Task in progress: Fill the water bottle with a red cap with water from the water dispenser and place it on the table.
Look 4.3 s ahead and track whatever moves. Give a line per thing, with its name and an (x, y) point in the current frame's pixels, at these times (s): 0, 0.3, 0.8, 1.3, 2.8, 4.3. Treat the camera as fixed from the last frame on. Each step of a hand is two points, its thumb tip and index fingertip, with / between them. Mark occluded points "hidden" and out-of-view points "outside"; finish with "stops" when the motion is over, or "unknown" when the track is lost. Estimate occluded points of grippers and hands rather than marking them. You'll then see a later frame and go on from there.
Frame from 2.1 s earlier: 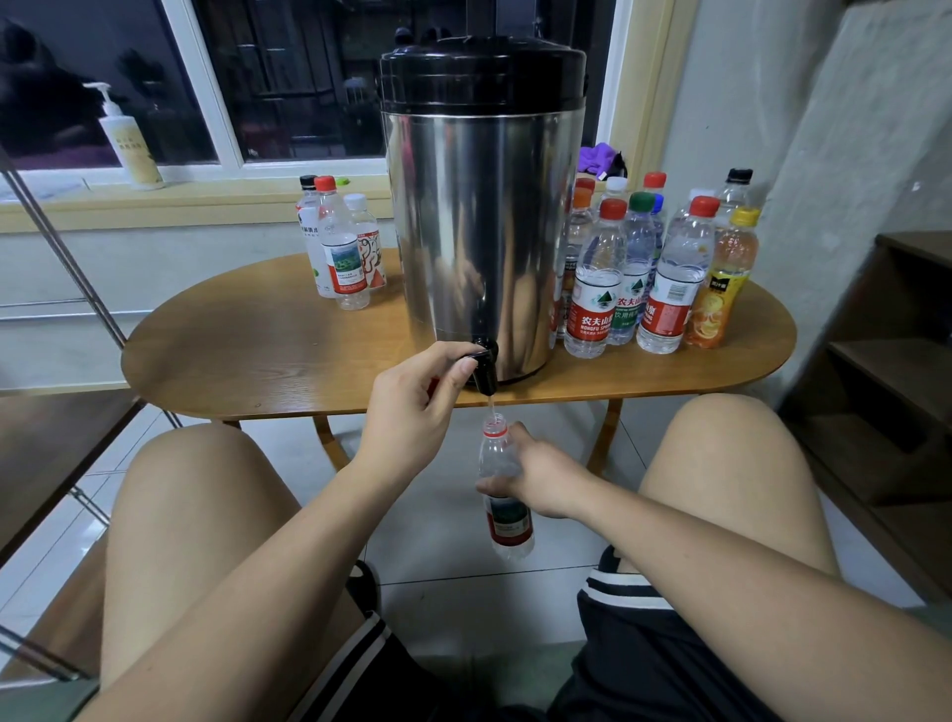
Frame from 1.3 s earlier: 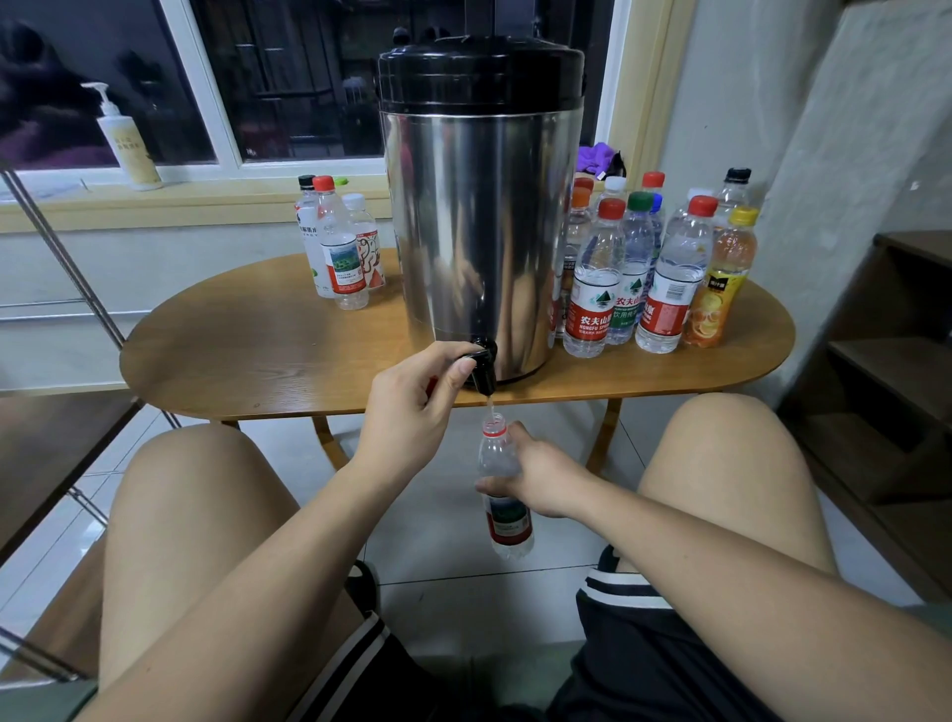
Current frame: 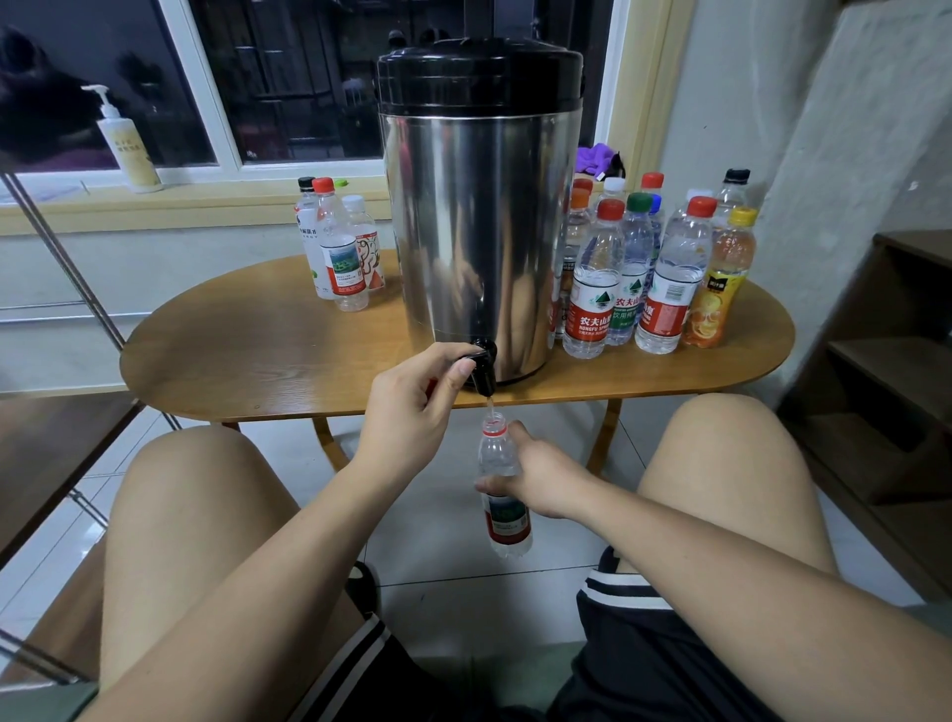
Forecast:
clear water bottle with red label: (503, 488) (503, 488) (501, 486) (500, 481) (487, 501) (491, 508)
black dispenser tap lever: (476, 354) (476, 354) (475, 348) (473, 329) stops
left hand: (464, 363)/(472, 351) (465, 363)/(473, 351) (464, 353)/(472, 350) (462, 321)/(471, 333) (499, 460)/(466, 441) (480, 462)/(478, 444)
right hand: (474, 486)/(496, 439) (472, 486)/(497, 433) (470, 485)/(496, 433) (469, 478)/(495, 430) (458, 514)/(474, 458) (456, 521)/(474, 462)

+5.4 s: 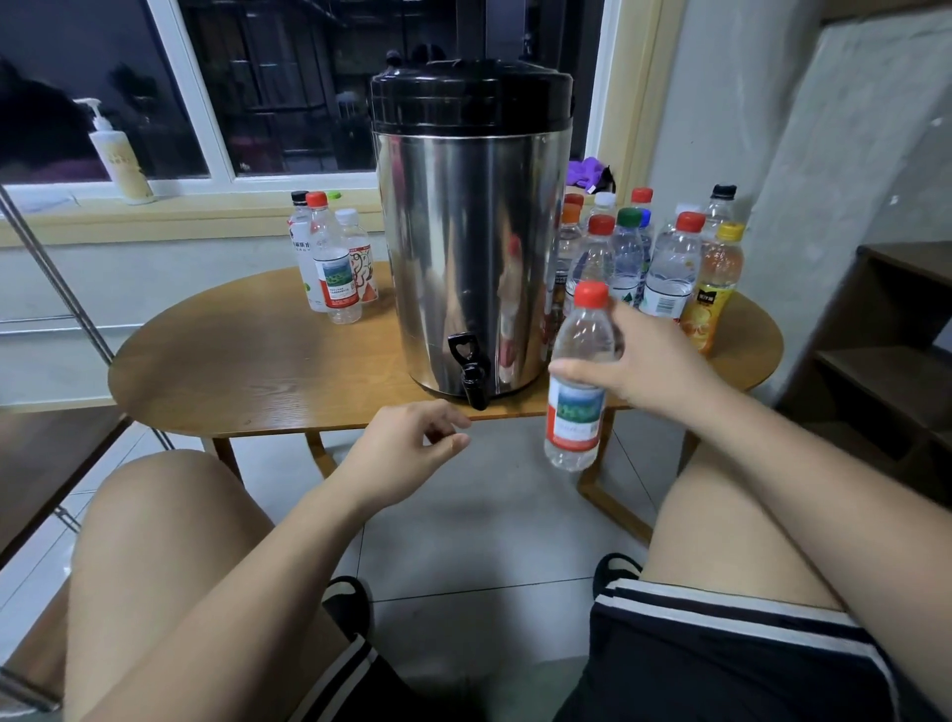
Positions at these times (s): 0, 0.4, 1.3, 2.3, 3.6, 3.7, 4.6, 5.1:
clear water bottle with red label: (580, 380) (627, 314) (630, 298) stops
clear water bottle with red label: (333, 262) (333, 262) (333, 262) (333, 262) (336, 330) (349, 358) (477, 509) (477, 507)
red bottle cap: (591, 293) (643, 241) (648, 226) stops
red bottle cap: (317, 198) (317, 198) (317, 198) (317, 198) (291, 243) (308, 272) (434, 449) (425, 454)
left hand: (467, 435)/(469, 426) (461, 438)/(467, 431) (453, 428)/(459, 425) (353, 303)/(310, 293) (378, 379)/(352, 366) (395, 417)/(371, 393) (434, 453)/(440, 421) (426, 459)/(439, 440)
right hand: (551, 366)/(571, 337) (600, 298)/(638, 259) (581, 360)/(637, 377) (455, 466)/(472, 470) (455, 446)/(470, 455) (454, 443)/(471, 450) (475, 548)/(478, 497) (457, 531)/(469, 488)

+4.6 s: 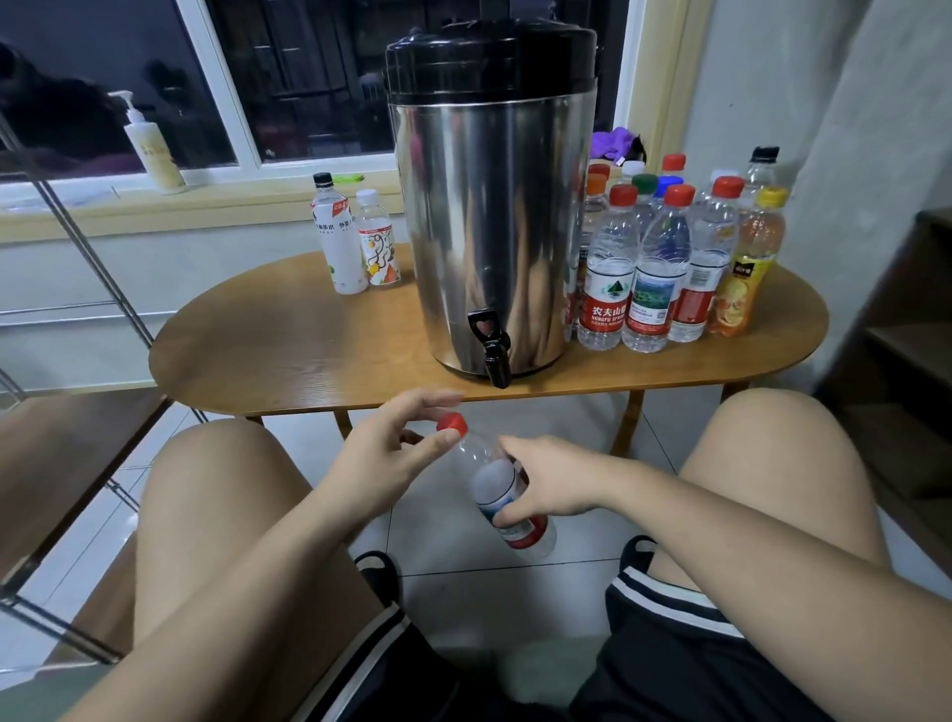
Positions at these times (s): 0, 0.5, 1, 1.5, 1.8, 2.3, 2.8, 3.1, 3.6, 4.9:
clear water bottle with red label: (498, 487) (498, 484) (500, 481) (506, 481) (505, 478) (506, 477) (522, 463) (526, 457) (525, 459) (520, 463)
red bottle cap: (452, 426) (444, 431) (436, 434) (450, 430) (449, 430) (429, 403) hidden hidden hidden hidden
black dispenser tap lever: (485, 326) (485, 326) (485, 326) (485, 326) (485, 326) (485, 326) (485, 326) (484, 319) (485, 331) (486, 349)
left hand: (454, 431)/(461, 399) (447, 437)/(460, 418) (459, 426)/(437, 434) (445, 446)/(463, 414) (451, 438)/(461, 417) (444, 399)/(433, 410) (435, 335)/(456, 343) (485, 318)/(491, 314) (481, 331)/(481, 333) (480, 353)/(482, 346)
right hand: (496, 525)/(499, 476) (478, 508)/(490, 466) (483, 514)/(490, 459) (486, 510)/(495, 459) (487, 511)/(495, 459) (484, 504)/(491, 442) (500, 491)/(510, 409) (502, 482)/(512, 412) (501, 479)/(514, 412) (494, 489)/(508, 420)

